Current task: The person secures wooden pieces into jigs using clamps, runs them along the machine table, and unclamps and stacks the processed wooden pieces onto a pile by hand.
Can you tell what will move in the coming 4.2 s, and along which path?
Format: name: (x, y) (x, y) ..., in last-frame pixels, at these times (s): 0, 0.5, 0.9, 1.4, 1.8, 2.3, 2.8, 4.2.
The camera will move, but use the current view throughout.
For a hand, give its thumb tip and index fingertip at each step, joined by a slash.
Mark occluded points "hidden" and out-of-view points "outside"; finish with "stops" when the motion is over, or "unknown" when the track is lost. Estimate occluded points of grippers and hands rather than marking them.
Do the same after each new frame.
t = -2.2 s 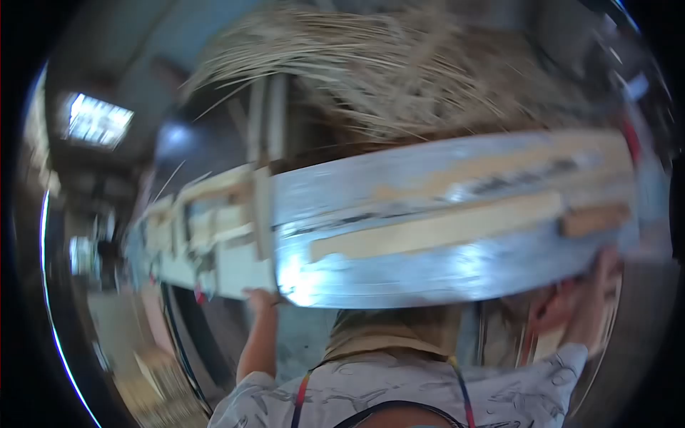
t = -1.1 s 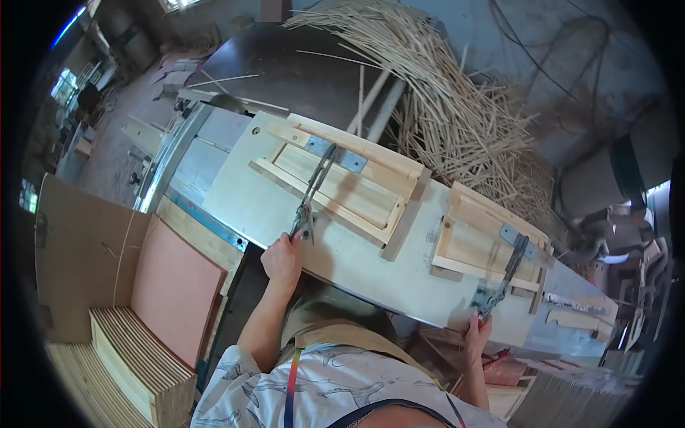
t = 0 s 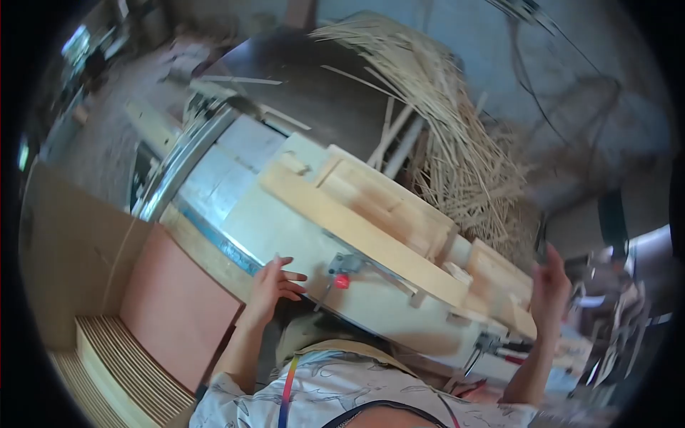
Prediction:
framed pine panel: (385, 212) (358, 227) (226, 99) hidden hidden (89, 383) stops
framed pine panel: (498, 284) (498, 284) (498, 284) (498, 284) (498, 284) (498, 284) (495, 289) (373, 190)
left hand: (282, 256)/(300, 259) (211, 318)/(218, 314) (265, 412)/(267, 404) outside outside (238, 393)/(250, 395) (504, 254)/(509, 240) (324, 256)/(311, 252)
right hand: (539, 270)/(552, 250) (417, 204)/(423, 191) (517, 178)/(508, 155) (123, 414)/(114, 401) (109, 410)/(103, 392) (308, 402)/(311, 385) (487, 404)/(493, 394) (421, 166)/(421, 162)

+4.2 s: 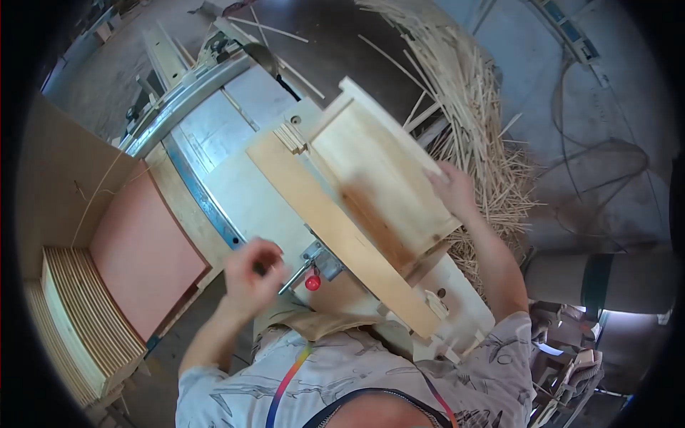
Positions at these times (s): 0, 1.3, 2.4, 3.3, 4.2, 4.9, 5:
sliding saw table with jig board: (359, 284) (359, 284) (359, 284) (359, 284) (359, 284) (416, 305) (393, 288)
red-handled toggle clamp with wooden bar: (324, 257) (351, 230) (330, 217) stops
red-handled toggle clamp with wooden bar: (468, 370) (468, 370) (468, 370) (468, 370) (475, 363) (460, 351) (460, 351)
framed pine panel: (380, 180) (362, 208) stops
framed pine panel: hidden hidden outside (587, 233) (471, 297) (456, 308) (456, 308)
left hand: (295, 260)/(283, 251) (328, 274)/(310, 270) (501, 335)/(512, 326) (583, 217)/(578, 204) (490, 305)/(486, 295) (414, 333)/(399, 335) (351, 325)/(336, 333)
right hand: (438, 171)/(440, 166) (411, 157)/(411, 162) outside (479, 405)/(488, 408) (465, 397)/(463, 402) (493, 369)/(491, 370) (494, 358)/(489, 363)

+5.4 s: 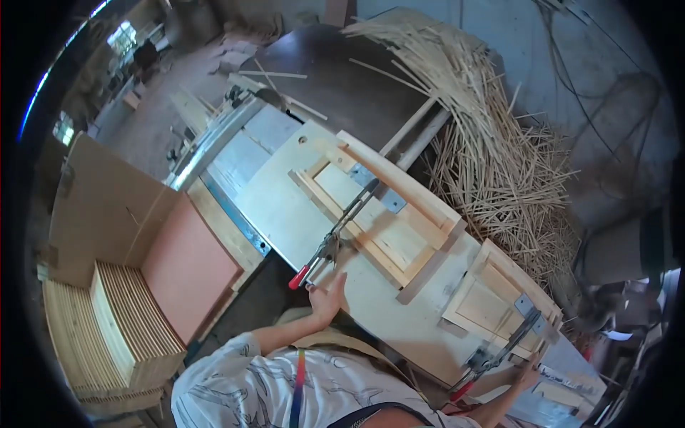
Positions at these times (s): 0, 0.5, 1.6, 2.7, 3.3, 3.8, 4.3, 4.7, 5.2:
sliding saw table with jig board: (417, 300) (415, 305) (318, 215) (281, 182) (342, 237) (356, 264) (321, 240) (257, 203) (279, 207)
red-handled toggle clamp with wooden bar: (342, 225) (342, 225) (342, 225) (342, 225) (342, 225) (342, 225) (342, 225) (168, 137) (187, 132)
red-handled toggle clamp with wooden bar: (498, 351) (498, 351) (498, 351) (498, 351) (498, 351) (498, 351) (498, 351) (498, 351) (368, 261)
left hand: (346, 276)/(342, 276) (323, 262)/(313, 264) (288, 232)/(282, 237) (220, 179)/(223, 196) (219, 185)/(216, 179) (300, 234)/(298, 226) (275, 291)/(274, 298) (157, 170)/(148, 171) (164, 151)/(158, 160)
right hand: (540, 353)/(538, 366) (542, 350)/(535, 365) (349, 252)/(360, 246) (447, 372)/(434, 376) (414, 376)/(404, 374) (491, 404)/(473, 405) (558, 395)/(560, 395) (273, 287)/(284, 277) (238, 240)/(245, 244)

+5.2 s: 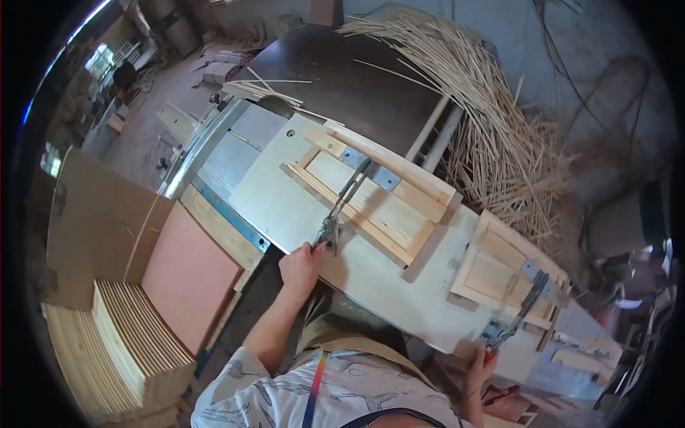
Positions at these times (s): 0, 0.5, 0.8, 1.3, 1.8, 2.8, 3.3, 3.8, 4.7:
red-handled toggle clamp with wooden bar: (342, 203) (318, 190) (312, 198) (310, 210) stops
framed pine panel: (369, 195) (369, 195) (369, 195) (369, 195) (349, 172) (112, 363) (104, 358) hidden hidden
framed pine panel: (508, 276) (508, 276) (508, 276) (508, 276) (508, 276) (508, 276) (508, 276) (508, 276) (602, 136)
left hand: (328, 245)/(314, 256) (307, 239)/(295, 248) (275, 233)/(278, 246) (253, 226)/(267, 217) (198, 281)/(206, 279) (135, 400)/(141, 398) (153, 386)/(160, 388) (439, 227)/(426, 221) (571, 91)/(560, 75)
right hand: (490, 345)/(492, 346) (481, 360)/(486, 356) (498, 375)/(506, 369) (555, 258)/(575, 240) (400, 146)/(404, 136) (112, 348)/(110, 339) (153, 346)/(157, 330) (381, 403)/(398, 381) (632, 243)/(627, 240)

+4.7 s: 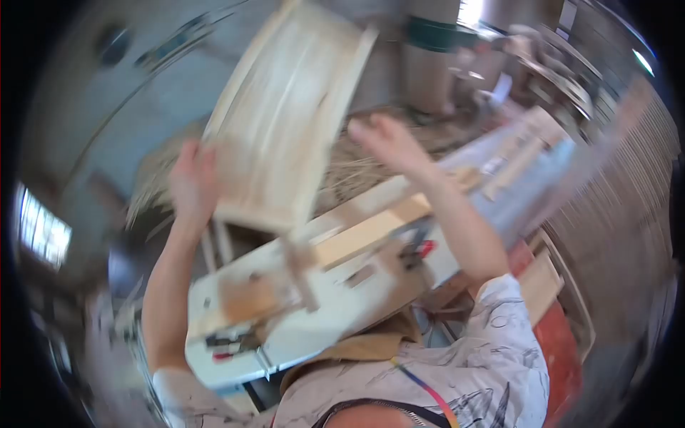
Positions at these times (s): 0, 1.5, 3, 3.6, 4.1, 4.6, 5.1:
red-handled toggle clamp with wooden bar: (236, 337) (239, 322) (235, 334) stops
red-handled toggle clamp with wooden bar: (415, 244) (415, 244) (415, 244) (414, 237) (411, 241) (390, 232) (403, 252)
framed pine panel: (284, 118) (253, 295) stops
framed pine panel: (538, 284) hidden (295, 167) (331, 187) (369, 223) (376, 221) (371, 228)
left hand: (223, 152)/(214, 151) (265, 347)/(263, 357) (210, 153)/(240, 153) (311, 178)/(309, 175) (362, 198)/(350, 200) (361, 177)/(351, 179) (282, 356)/(288, 365)
right hand: (366, 129)/(371, 127) (264, 226)/(254, 216) (326, 264)/(308, 243) (423, 240)/(435, 242) (425, 249)/(436, 251) (427, 288)/(440, 286) (452, 201)/(461, 205)

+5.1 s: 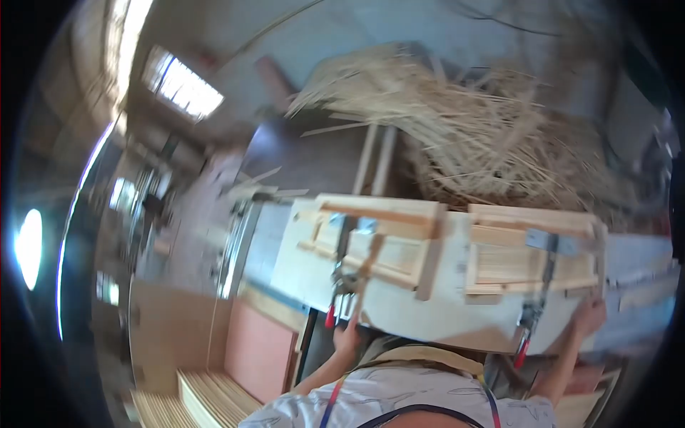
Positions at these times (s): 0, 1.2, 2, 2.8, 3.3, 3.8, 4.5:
sliding saw table with jig board: (449, 284) (443, 296) (538, 297) (604, 272) (618, 276) (610, 277) (583, 284)
left hand: (362, 315)/(361, 323) (353, 307)/(339, 308) (576, 327)/(557, 346) (581, 317)/(561, 341) (598, 315)/(582, 335) (582, 312)/(563, 330) (591, 305)/(573, 326)
right hand: (599, 290)/(601, 298) (583, 294)/(586, 307) unknown

